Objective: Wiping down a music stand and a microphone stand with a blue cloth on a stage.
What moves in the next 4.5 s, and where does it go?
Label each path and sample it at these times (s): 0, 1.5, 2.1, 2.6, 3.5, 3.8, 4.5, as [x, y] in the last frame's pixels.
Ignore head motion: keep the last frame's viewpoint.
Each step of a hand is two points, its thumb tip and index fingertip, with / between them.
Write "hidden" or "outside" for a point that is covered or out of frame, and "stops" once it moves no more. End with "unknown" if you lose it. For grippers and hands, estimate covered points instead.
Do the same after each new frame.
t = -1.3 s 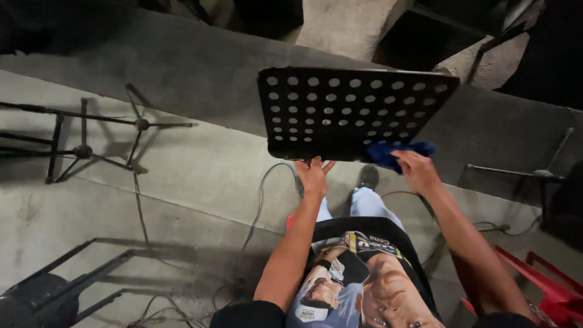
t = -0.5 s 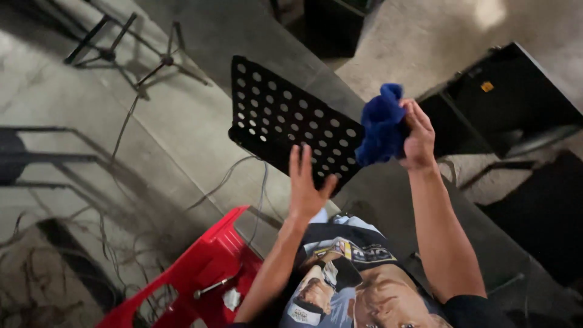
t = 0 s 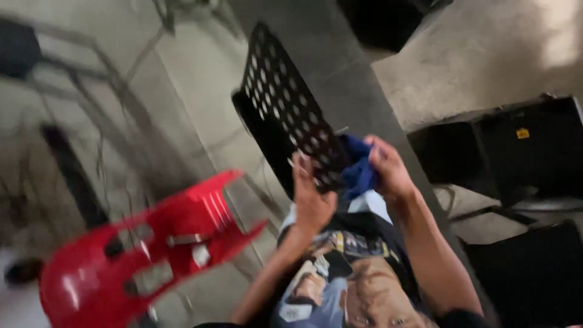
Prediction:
blue cloth: [358, 168] [252, 140] [199, 45] [232, 22] outside outside [299, 67]
black perforated music stand: [293, 118] [216, 107] [199, 5] outside outside outside outside
left hand: [328, 190]/[305, 156] [154, 127]/[150, 113] [250, 119]/[232, 109] [260, 78]/[262, 62] [274, 53]/[279, 58] [249, 25]/[261, 34] outside
right hand: [369, 160]/[356, 147] [249, 134]/[246, 128] [199, 29]/[200, 32] [249, 49]/[230, 10] outside outside [295, 91]/[306, 59]

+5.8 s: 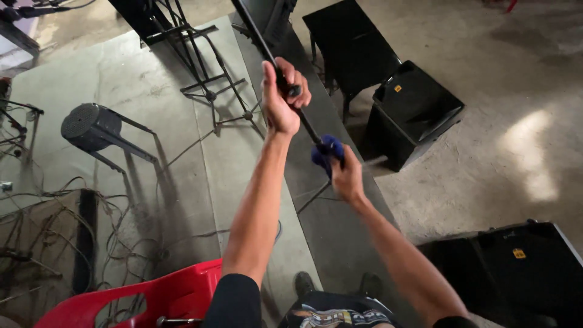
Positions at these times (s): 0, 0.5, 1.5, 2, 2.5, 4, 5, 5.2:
blue cloth: [326, 153] [304, 151] [319, 180] [330, 174] [325, 178] [332, 193] [324, 193] [322, 190]
black perforated music stand: [278, 73] [275, 86] [280, 88] [286, 82] [297, 90] [284, 91] [268, 110] [277, 109]
left hand: [263, 64]/[288, 82] [266, 77]/[284, 101] [302, 99]/[301, 124] [314, 96]/[312, 120] [323, 102]/[315, 125] [298, 87]/[304, 113] [293, 124]/[281, 141] [301, 124]/[290, 143]
right hand: [331, 157]/[330, 145] [315, 144]/[307, 123] [322, 177]/[324, 158] [347, 183]/[340, 168] [334, 180]/[333, 160] [329, 212]/[339, 191] [330, 196]/[332, 183] [325, 188]/[325, 179]

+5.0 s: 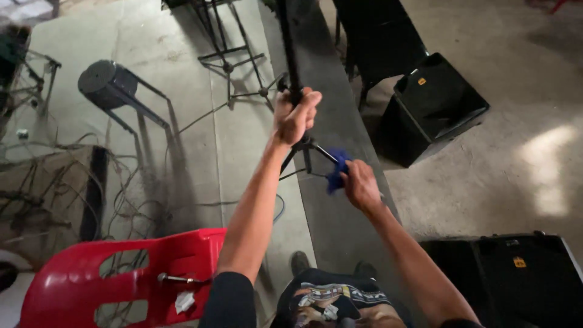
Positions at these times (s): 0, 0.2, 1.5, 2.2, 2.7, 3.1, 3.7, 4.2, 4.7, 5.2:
blue cloth: [337, 171] [336, 169] [323, 233] [324, 136] [321, 130] [331, 177] [326, 133] [268, 51] [305, 109] hidden
black perforated music stand: [292, 77] [302, 78] [306, 62] [320, 75] [307, 71] [292, 59] [295, 88] [312, 111] [331, 84] [349, 130]
left hand: [317, 93]/[303, 111] [326, 95]/[312, 113] [316, 65]/[312, 89] [326, 87]/[318, 110] [304, 84]/[307, 103] [291, 72]/[294, 94] [290, 102]/[302, 119] [313, 140]/[319, 149] [288, 130]/[277, 109] [281, 161]/[274, 140]
right hand: [343, 175]/[346, 163] [338, 167]/[340, 157] [336, 221]/[335, 222] [330, 130]/[331, 123] [322, 138]/[326, 128] [341, 170]/[337, 167] [333, 128]/[331, 122] [291, 32]/[294, 11] [321, 112]/[323, 115] [327, 143]/[326, 143]

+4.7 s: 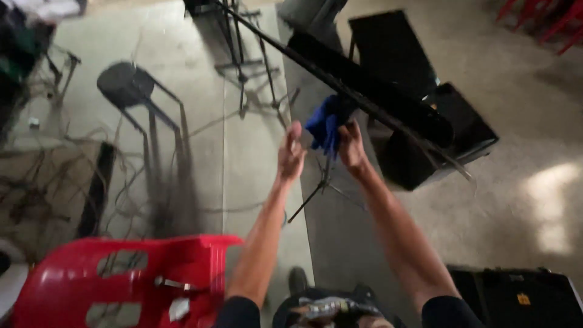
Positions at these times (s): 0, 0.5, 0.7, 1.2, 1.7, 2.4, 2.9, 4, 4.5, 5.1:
blue cloth: [326, 123] hidden hidden hidden hidden [392, 171] [344, 215] [331, 208] stops
black perforated music stand: [351, 100] [369, 150] [375, 169] [352, 183] [373, 204] [367, 213] [360, 205] stops
left hand: [306, 142]/[298, 121] [296, 172]/[291, 151] [296, 198]/[299, 181] [307, 217]/[309, 211] [315, 225]/[315, 218] [319, 236]/[315, 221] [331, 212]/[334, 198] [238, 300]/[238, 293] [165, 327]/[163, 327] [174, 311]/[158, 305]
right hand: [341, 127]/[343, 130] [343, 158]/[341, 158] [352, 158]/[349, 159] [368, 159]/[361, 159] [388, 152]/[379, 151] [393, 184]/[390, 181] [398, 190]/[398, 183] [239, 285]/[233, 270] [183, 303]/[182, 292] [189, 295]/[191, 293]

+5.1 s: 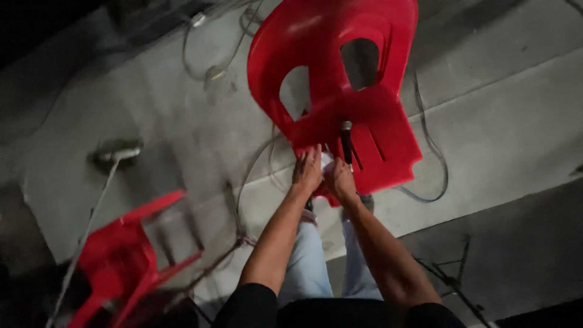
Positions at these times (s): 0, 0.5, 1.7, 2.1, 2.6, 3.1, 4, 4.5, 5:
small white paper slips: [326, 162] [331, 165] [342, 191] [384, 195] [558, 316] outside outside outside outside
left hand: [317, 167]/[318, 144] [321, 173]/[324, 161] [332, 191]/[341, 169] [373, 193]/[373, 173] outside/[570, 321] outside outside outside outside
right hand: [333, 164]/[334, 163] [342, 164]/[342, 167] [338, 196]/[354, 197] [383, 204]/[382, 196] outside outside outside outside outside

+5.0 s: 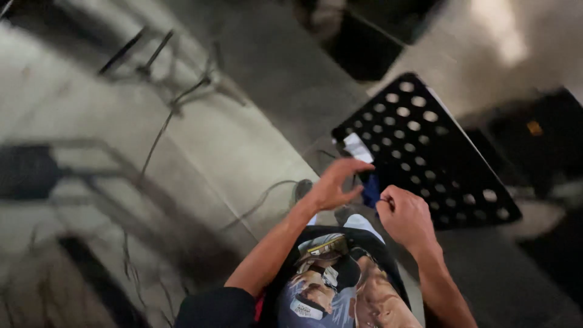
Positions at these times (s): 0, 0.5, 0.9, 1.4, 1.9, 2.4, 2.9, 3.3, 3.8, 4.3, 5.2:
blue cloth: [370, 190] [329, 260] outside outside outside [311, 316] [338, 283] [337, 275] [314, 289] outside outside
wired handheld microphone: [260, 323] [260, 323] [260, 323] outside [269, 309] [335, 259] [374, 199] [374, 190] [376, 217] hidden hidden
left hand: [356, 182]/[362, 164] [327, 277]/[304, 260] outside outside outside [308, 327]/[302, 315] [340, 294]/[338, 282] [340, 288]/[340, 274] [319, 307]/[307, 287] outside outside
right hand: [383, 202]/[388, 202] [327, 230]/[318, 224] outside outside/[267, 325] [282, 306]/[278, 303] [357, 289]/[359, 285] [391, 223]/[396, 209] [393, 212]/[392, 203] [334, 270]/[334, 263] outside outside

